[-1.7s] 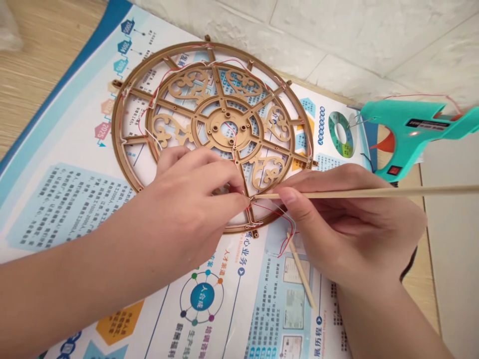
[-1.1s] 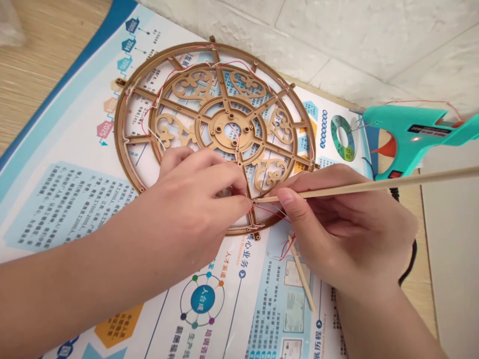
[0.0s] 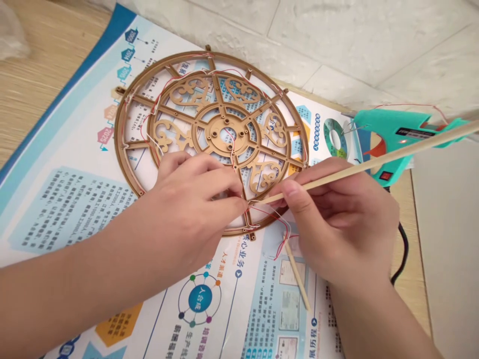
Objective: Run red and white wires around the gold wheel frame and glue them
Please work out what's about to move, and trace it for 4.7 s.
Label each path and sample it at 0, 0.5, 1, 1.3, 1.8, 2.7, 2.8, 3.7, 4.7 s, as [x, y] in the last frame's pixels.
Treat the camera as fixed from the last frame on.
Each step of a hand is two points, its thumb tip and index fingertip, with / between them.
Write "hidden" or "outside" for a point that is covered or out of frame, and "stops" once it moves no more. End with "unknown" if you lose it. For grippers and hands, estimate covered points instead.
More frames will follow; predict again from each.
long wooden stick: [367, 166] [357, 185] [348, 238] [344, 235] [340, 222] [340, 201] [339, 189] [340, 168] [243, 181]
left hand: [221, 203]/[236, 221] [221, 202]/[234, 220] [223, 200]/[238, 219] [227, 200]/[236, 220] [231, 201]/[234, 222] [227, 197]/[237, 212] [228, 197]/[236, 211] [224, 197]/[238, 217] [226, 200]/[254, 214]
right hand: [283, 181]/[283, 195] [271, 198]/[272, 205] [264, 220]/[256, 220] [266, 217]/[262, 224] [267, 212]/[265, 208] [270, 199]/[270, 210] [266, 196]/[271, 206] [260, 191]/[266, 201] [267, 206]/[267, 218]

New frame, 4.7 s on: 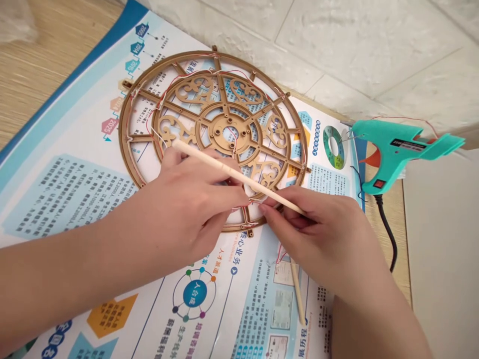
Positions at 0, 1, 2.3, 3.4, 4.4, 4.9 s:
gold wheel frame: [225, 136] [225, 136] [225, 136] [225, 136] [236, 135] [244, 114]
long wooden stick: [243, 179] [377, 196] [345, 208] outside [327, 261] [401, 305]
red and white wires: [253, 199] [252, 199] [247, 196] [252, 207] [255, 215] [291, 248]
left hand: [226, 197]/[252, 213] [225, 196]/[245, 220] [225, 197]/[250, 218] [236, 213]/[238, 219] [154, 322]/[124, 262] unknown
right hand: [266, 206]/[264, 217] [323, 183]/[294, 202] [268, 198]/[266, 209] [337, 196]/[291, 204] [282, 219]/[274, 217] [313, 236]/[309, 230]

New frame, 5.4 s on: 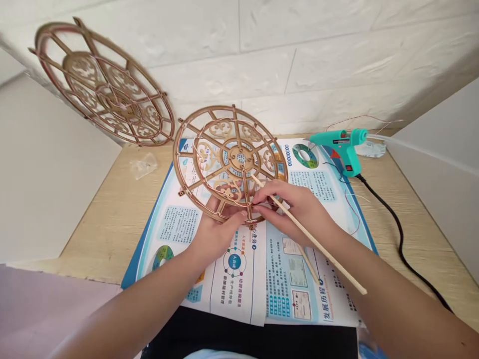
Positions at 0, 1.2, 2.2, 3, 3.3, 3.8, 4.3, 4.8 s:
gold wheel frame: [235, 162] [236, 158] [233, 160] [233, 156] [203, 124] [167, 121] [228, 144] [231, 159]
long wooden stick: [307, 233] [289, 241] [300, 203] [335, 128] hidden hidden hidden hidden
short wooden stick: [308, 263] [308, 263] [308, 263] [308, 263] [308, 263] [292, 233] [294, 182] [254, 187]
red and white wires: [249, 204] [251, 207] [238, 200] [236, 201] [220, 200] [170, 205] [218, 202] [219, 200]
left hand: [252, 208]/[241, 190] [251, 205]/[247, 191] [239, 200]/[235, 192] [239, 201]/[231, 193] [225, 196]/[211, 189] [177, 200]/[159, 196] [221, 203]/[215, 188] [223, 200]/[221, 191]
right hand: [259, 205]/[258, 205] [260, 206]/[257, 213] [257, 200]/[255, 202] [303, 156]/[320, 185] [303, 189]/[321, 203] [295, 261]/[299, 275] [277, 178]/[274, 159] [243, 191]/[239, 176]

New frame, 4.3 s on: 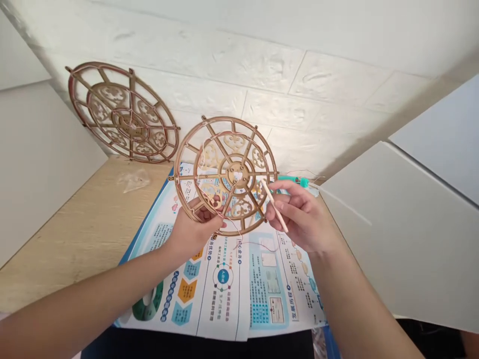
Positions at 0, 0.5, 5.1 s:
gold wheel frame: [231, 176] [226, 185] [224, 187]
short wooden stick: [275, 205] [241, 205] hidden
right hand: [273, 201]/[268, 191] [241, 210]/[240, 199] unknown

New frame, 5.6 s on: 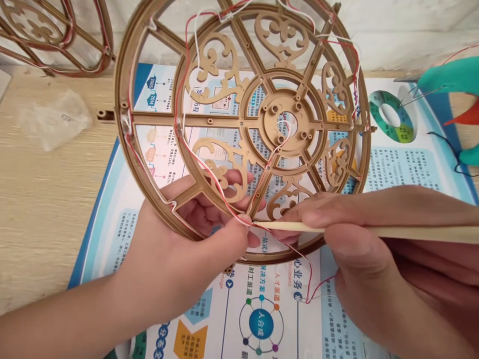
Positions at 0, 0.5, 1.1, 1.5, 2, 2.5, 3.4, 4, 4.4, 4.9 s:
gold wheel frame: [266, 124] [266, 134] [267, 128] [261, 129] [261, 135] [262, 136] [262, 136] [262, 137] [264, 138] [279, 128]
short wooden stick: hidden [355, 221] [358, 218] [351, 219] [346, 225] [341, 228] [338, 221] [334, 224] [335, 226] [369, 231]
left hand: [281, 213]/[264, 185] [253, 208]/[255, 204] [252, 214]/[253, 227] [256, 221]/[257, 224] [251, 223]/[268, 216] [252, 226]/[263, 221] [247, 224]/[259, 228] [247, 217]/[255, 228] [251, 221]/[264, 218] [258, 216]/[252, 218]

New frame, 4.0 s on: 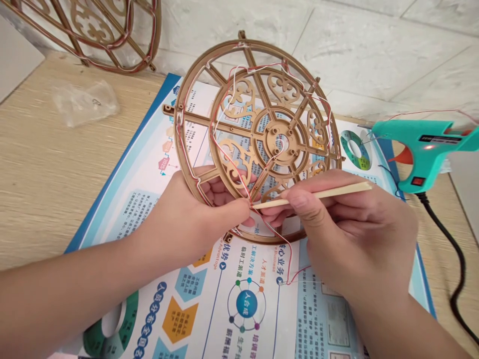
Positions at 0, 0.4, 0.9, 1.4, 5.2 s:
gold wheel frame: [269, 143] [270, 143] [280, 139] [276, 139] [287, 139]
short wooden stick: [311, 196] [312, 198] [330, 203] [337, 195] [330, 204]
left hand: [249, 202]/[256, 208] [253, 204]/[263, 201] [258, 201]/[253, 202] [254, 209]/[247, 211] [252, 199]/[253, 196]
right hand: [282, 188]/[279, 208] [281, 194]/[284, 208] [297, 197]/[298, 209] [297, 196]/[302, 189] [299, 198]/[296, 205]

